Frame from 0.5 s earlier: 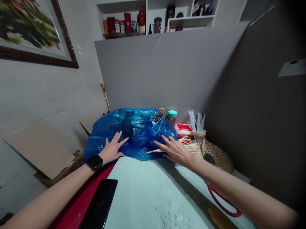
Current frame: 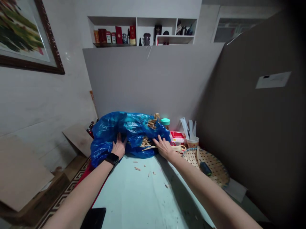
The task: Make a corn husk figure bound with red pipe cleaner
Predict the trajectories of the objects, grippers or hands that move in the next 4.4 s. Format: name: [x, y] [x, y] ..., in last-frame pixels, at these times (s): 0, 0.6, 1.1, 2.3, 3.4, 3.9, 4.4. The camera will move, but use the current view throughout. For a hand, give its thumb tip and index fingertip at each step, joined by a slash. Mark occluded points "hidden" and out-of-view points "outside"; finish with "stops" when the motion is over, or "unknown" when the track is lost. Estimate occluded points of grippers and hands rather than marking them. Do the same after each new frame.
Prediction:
blue plastic bag of corn husks: [129, 132] [126, 145] stops
long dried corn husk: [155, 147] [212, 147] [224, 172] [206, 155] [203, 158] [199, 150] [220, 163]
left hand: [123, 151]/[127, 137] [165, 158]/[162, 153] [218, 184]/[209, 184] [205, 180]/[199, 179] [204, 171]/[193, 168] [187, 157]/[184, 165] [220, 185]/[211, 192]
right hand: [160, 146]/[153, 139] [211, 127]/[186, 134] [230, 154]/[206, 160] [203, 160]/[197, 158] [206, 170]/[193, 164] [197, 172]/[190, 164] [224, 148]/[209, 155]

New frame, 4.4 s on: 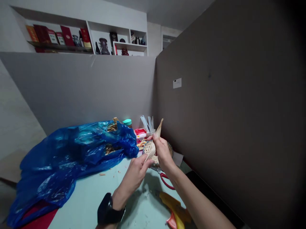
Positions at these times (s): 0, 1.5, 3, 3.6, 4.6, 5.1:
long dried corn husk: [153, 144] [136, 169] [139, 168] [138, 167] [147, 167] [135, 164]
left hand: [153, 159]/[149, 167] [136, 151]/[135, 151] [140, 158]/[138, 155] [141, 159]/[139, 154] [135, 149]/[133, 152] [129, 145]/[125, 152]
right hand: [154, 133]/[149, 140] [133, 155]/[135, 151] [135, 157]/[136, 153] [135, 156]/[135, 154] [135, 153]/[138, 158] [132, 162]/[135, 163]

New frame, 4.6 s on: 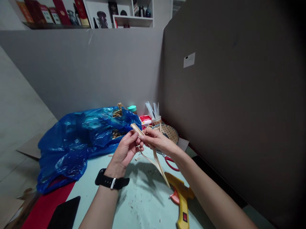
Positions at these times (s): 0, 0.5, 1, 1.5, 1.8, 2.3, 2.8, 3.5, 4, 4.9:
long dried corn husk: [152, 149] [141, 147] [131, 140] [135, 148] [142, 152] [141, 153] [143, 153] stops
left hand: [140, 133]/[138, 135] [134, 129]/[131, 136] [118, 125]/[115, 132] [126, 126]/[121, 132] [143, 133]/[140, 135] [143, 141]/[140, 136] [146, 142]/[144, 137] [144, 143]/[143, 138] [142, 140]/[142, 137] [142, 134]/[139, 138]
right hand: [140, 136]/[143, 142] [137, 145]/[140, 146] [139, 148]/[140, 151] [150, 143]/[145, 142] [137, 140]/[139, 137] [138, 142]/[142, 139] [140, 147]/[143, 142] [139, 145]/[143, 143] [140, 143]/[141, 141] [139, 142]/[141, 141]

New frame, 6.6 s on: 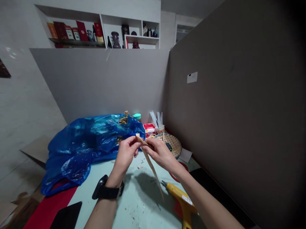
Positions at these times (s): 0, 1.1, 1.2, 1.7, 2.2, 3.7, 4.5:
long dried corn husk: [147, 158] [145, 155] [148, 156] [138, 157] [136, 169] [158, 195] [152, 192]
left hand: [143, 142]/[144, 142] [148, 141]/[149, 139] [149, 142]/[150, 138] [144, 143]/[145, 144] [139, 152]/[133, 149] [146, 173]/[147, 172] [148, 176]/[142, 190]
right hand: [144, 146]/[147, 151] [149, 144]/[148, 154] [149, 143]/[147, 155] [142, 147]/[146, 143] [139, 153]/[133, 153] [147, 170]/[149, 183] [148, 181]/[146, 178]

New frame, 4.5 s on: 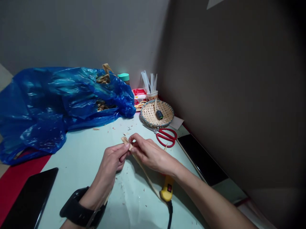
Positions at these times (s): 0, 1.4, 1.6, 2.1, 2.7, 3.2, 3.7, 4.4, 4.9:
long dried corn husk: [136, 158] [121, 161] [119, 161] [115, 167] [116, 163] [125, 146] [138, 151] [132, 157] [130, 156]
left hand: [132, 143]/[125, 157] [124, 141]/[127, 147] [123, 142]/[126, 145] [129, 139]/[126, 137] [128, 144]/[128, 145] [126, 148]/[130, 149] [138, 151]/[142, 143] [129, 140]/[125, 154] [126, 143]/[128, 147]
right hand: [132, 148]/[130, 145] [126, 153]/[125, 149] [123, 146]/[124, 146] [122, 148]/[127, 147] [124, 146]/[131, 147] [128, 140]/[131, 141] [132, 136]/[135, 136] [127, 142]/[127, 144] [128, 145]/[130, 147]

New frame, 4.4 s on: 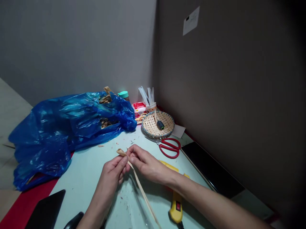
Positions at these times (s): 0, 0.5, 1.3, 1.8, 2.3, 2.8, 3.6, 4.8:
long dried corn husk: [134, 172] [133, 171] [127, 178] [136, 173] [125, 178] [119, 178] [119, 178] [131, 173]
left hand: [130, 155]/[128, 169] [128, 157]/[131, 162] [135, 160]/[134, 169] [135, 158]/[133, 156] [127, 155]/[126, 154] [126, 155]/[122, 155] [128, 156]/[125, 153] [128, 157]/[124, 162]
right hand: [128, 157]/[128, 159] [130, 159]/[133, 161] [128, 153]/[132, 159] [134, 141]/[139, 151] [123, 162]/[125, 163] [123, 163]/[128, 165] [126, 166]/[132, 169] [124, 159]/[130, 163]

